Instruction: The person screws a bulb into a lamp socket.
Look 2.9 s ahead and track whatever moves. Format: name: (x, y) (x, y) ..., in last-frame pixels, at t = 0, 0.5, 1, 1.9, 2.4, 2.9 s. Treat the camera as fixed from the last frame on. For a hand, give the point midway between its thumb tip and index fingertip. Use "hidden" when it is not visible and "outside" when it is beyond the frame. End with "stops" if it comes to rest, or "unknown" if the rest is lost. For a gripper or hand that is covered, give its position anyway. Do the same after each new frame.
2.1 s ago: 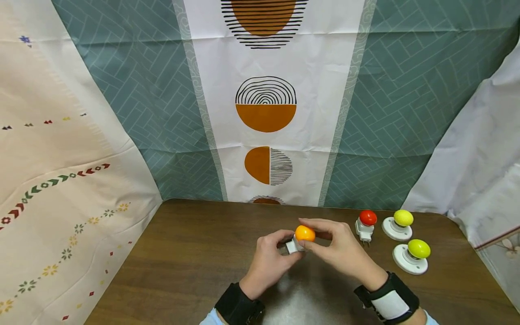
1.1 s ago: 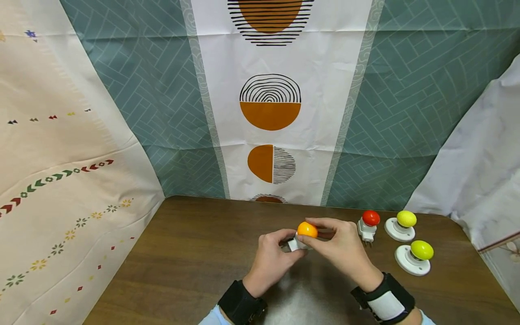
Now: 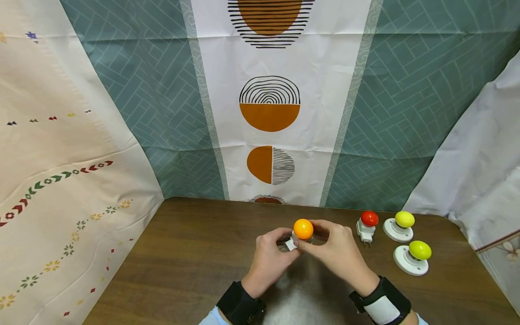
orange light bulb: (303, 229) (304, 230) (330, 234) (371, 246) (372, 245) (376, 246)
white plug-in lamp socket: (292, 243) (294, 243) (324, 248) (369, 261) stops
left hand: (298, 241) (298, 243) (296, 250) (287, 245) stops
right hand: (299, 234) (301, 239) (327, 241) (368, 253) (371, 252) (374, 252)

